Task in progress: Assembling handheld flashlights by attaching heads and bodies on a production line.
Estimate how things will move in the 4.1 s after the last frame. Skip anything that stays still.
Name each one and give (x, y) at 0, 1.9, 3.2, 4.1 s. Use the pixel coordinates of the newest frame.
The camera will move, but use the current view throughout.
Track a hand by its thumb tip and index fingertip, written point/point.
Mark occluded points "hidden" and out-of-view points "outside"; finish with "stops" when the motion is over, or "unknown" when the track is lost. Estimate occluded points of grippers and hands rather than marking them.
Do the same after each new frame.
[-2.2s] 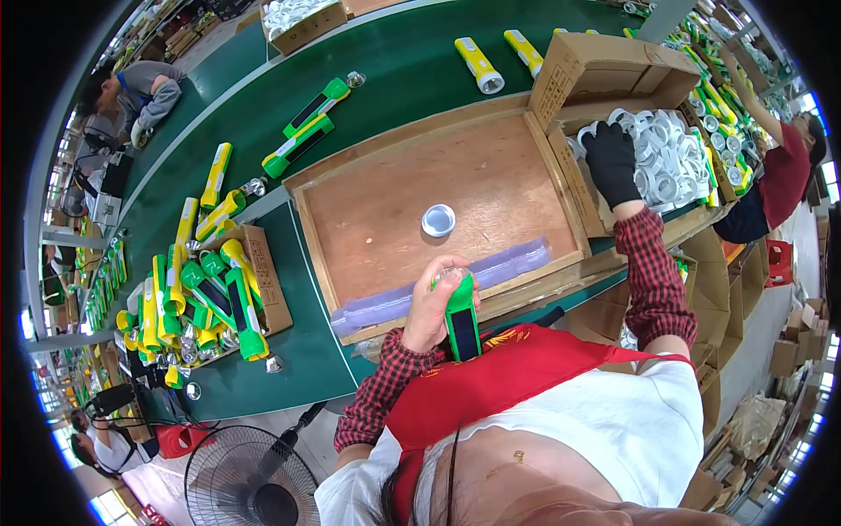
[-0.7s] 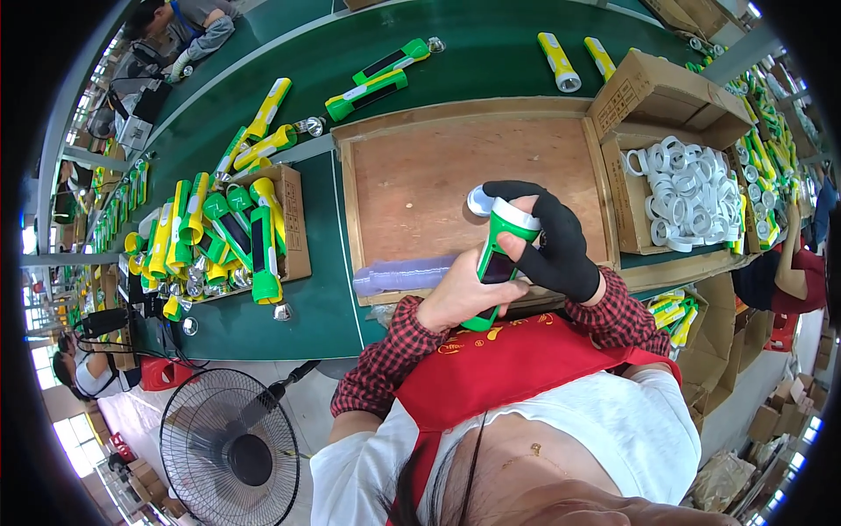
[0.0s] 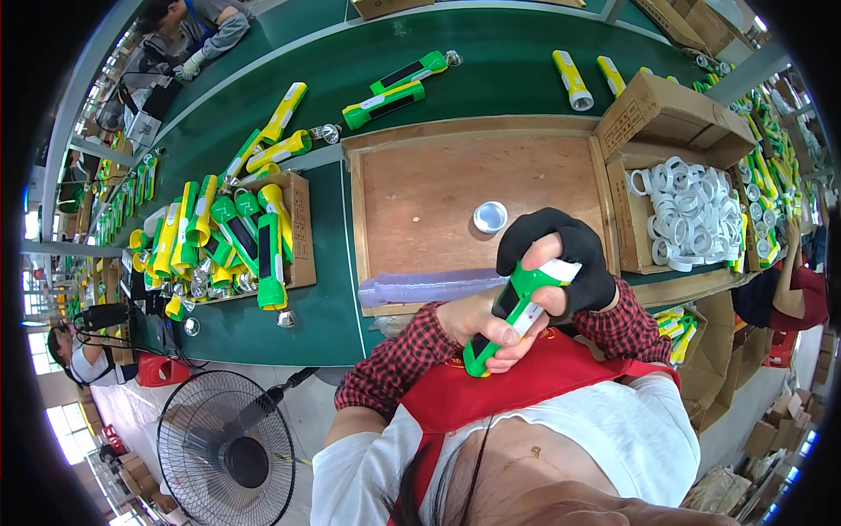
green and yellow flashlight: (513, 316) (482, 204) (539, 63) (584, 86)
green and yellow flashlight: (409, 72) (409, 72) (459, 54) (495, 276)
white plastic head ring: (560, 270) hidden (547, 86) (593, 108)
left hand: (513, 341)/(534, 334) (484, 240)/(476, 223) (463, 77)/(453, 60) (490, 235)/(496, 230)
right hand: (537, 297)/(527, 266) (509, 163)/(496, 174) (536, 89)/(547, 85) (510, 224)/(504, 210)

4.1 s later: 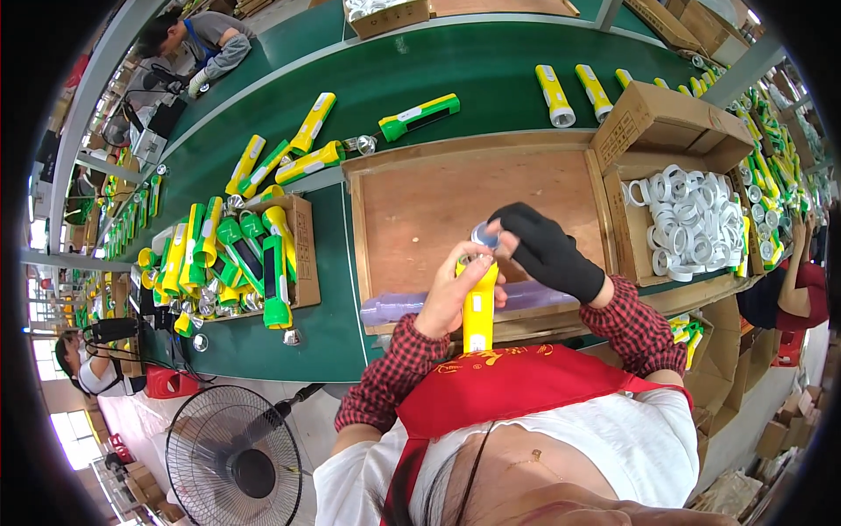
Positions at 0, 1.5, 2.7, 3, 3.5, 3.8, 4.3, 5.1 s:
green and yellow flashlight: (478, 305) (478, 327) (472, 343) (477, 343) (504, 317) (506, 266) (500, 269) (496, 164)
white plastic head ring: hidden hidden (474, 305) (487, 316) (533, 255) (533, 237) (531, 224) (528, 127)
clear round lens: (486, 234) (473, 290) hidden hidden hidden hidden hidden hidden
left hand: (483, 259)/(490, 253) (478, 292)/(485, 282) (483, 317)/(493, 300) (456, 285)/(503, 283) (519, 348)/(527, 317) (505, 287)/(483, 253) (508, 306)/(508, 277) (496, 205)/(485, 172)
right hand: (502, 247)/(496, 233) (644, 195)/(649, 188) (485, 312)/(473, 298) (477, 338)/(484, 312) (524, 273)/(528, 252) (514, 254)/(533, 229) (517, 260)/(517, 197) (531, 115)/(515, 124)

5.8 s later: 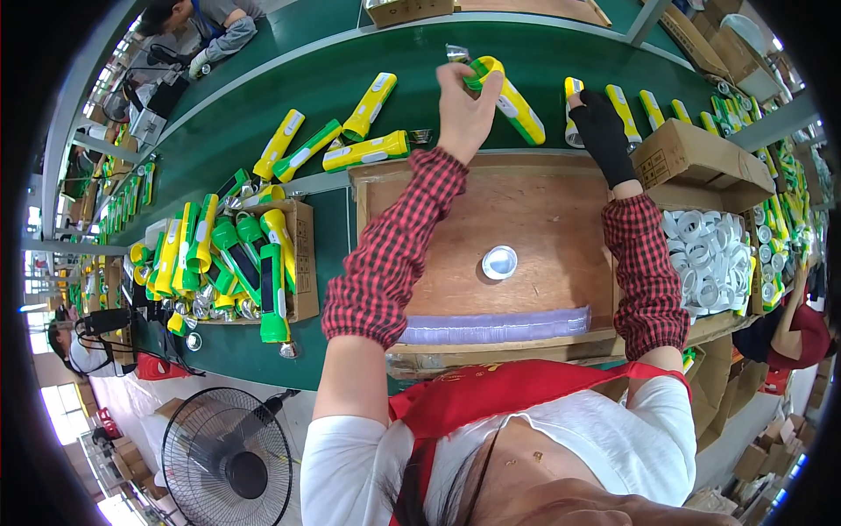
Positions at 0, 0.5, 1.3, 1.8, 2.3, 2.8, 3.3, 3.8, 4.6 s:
green and yellow flashlight: (574, 108) (609, 146) stops
green and yellow flashlight: (510, 103) (479, 322) (487, 374) (495, 376) (490, 382) (490, 396) (505, 342) (497, 333) (504, 234)
white plastic head ring: (576, 137) (611, 172) stops
white plastic head ring: hidden hidden hidden hidden (633, 251) (496, 348) (534, 284) (540, 279) hidden
clear round lens: hidden hidden (505, 260) (490, 322) (488, 332) hidden hidden hidden hidden
left hand: (499, 77)/(471, 72) (477, 255)/(486, 245) (490, 315)/(499, 310) (504, 326)/(508, 314) (501, 339)/(508, 323) (481, 348)/(515, 345) (523, 358)/(516, 321) (517, 355)/(517, 321) (500, 269)/(479, 242)
right hand: (567, 100)/(573, 101) (509, 249)/(507, 231) (510, 284)/(515, 252) (608, 257)/(615, 244) (638, 259)/(644, 227) (494, 367)/(494, 346) (517, 311)/(530, 284) (514, 314)/(519, 262) (521, 180)/(502, 176)

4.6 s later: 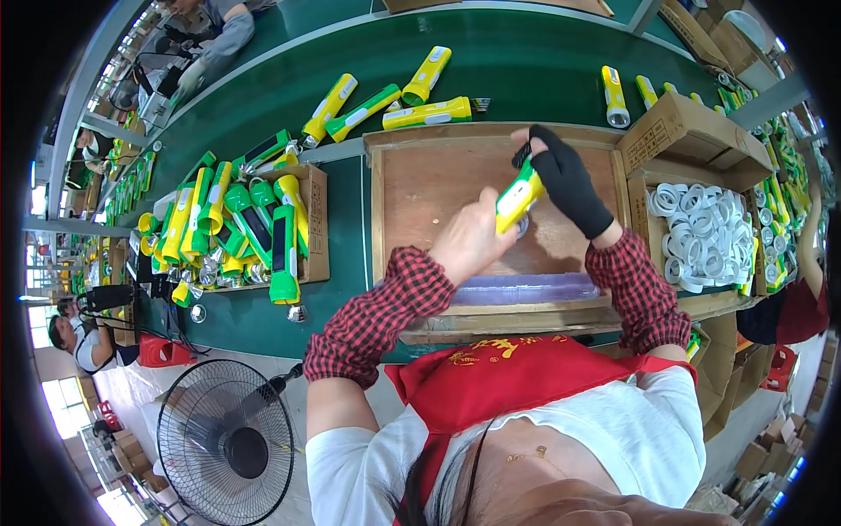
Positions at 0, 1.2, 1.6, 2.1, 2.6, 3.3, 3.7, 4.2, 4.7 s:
green and yellow flashlight: (519, 195) (592, 96) stops
green and yellow flashlight: (427, 113) (507, 210) (503, 313) (509, 318) (521, 332) (515, 336) (491, 368) (506, 331) (511, 282)
white plastic head ring: hidden hidden hidden hidden hidden (558, 248) (502, 300) (551, 248) (536, 229)
clear round lens: hidden hidden (513, 222) (505, 270) (507, 280) (512, 287) hidden hidden hidden
left hand: (514, 230)/(494, 205) (521, 164)/(515, 159) (506, 269)/(509, 264) (491, 264)/(509, 262) (513, 281)/(516, 273) (523, 295)/(526, 283) (510, 299)/(537, 287) (546, 323)/(541, 300) (514, 296)/(510, 272)
right hand: (534, 142)/(516, 140) (537, 167)/(532, 156) (515, 237)/(525, 208) (527, 290)/(513, 269) (661, 203)/(666, 192) (561, 262)/(559, 238) (516, 314)/(509, 295) (539, 266)/(545, 239) (517, 258)/(527, 210)

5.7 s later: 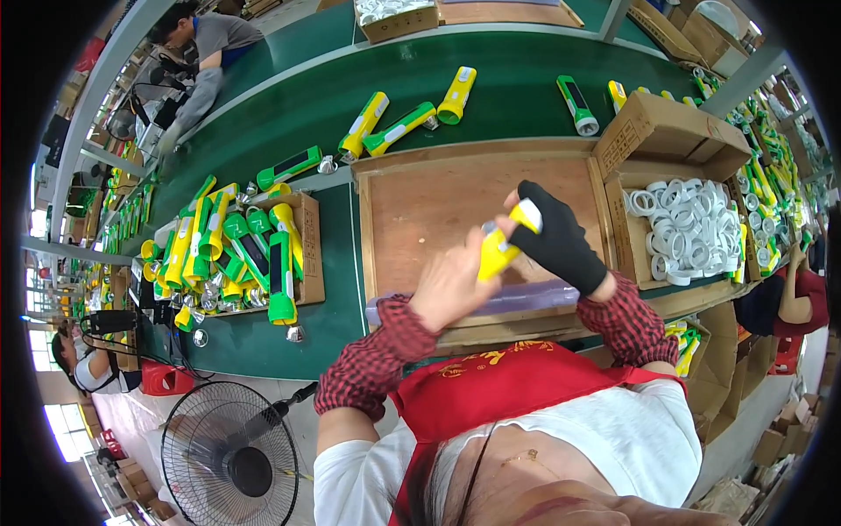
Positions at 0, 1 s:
green and yellow flashlight: (501, 247) (519, 262)
white plastic head ring: (530, 214) (558, 235)
left hand: (505, 282)/(499, 245) (507, 297)/(512, 270)
right hand: (504, 230)/(511, 211) (525, 252)/(531, 223)

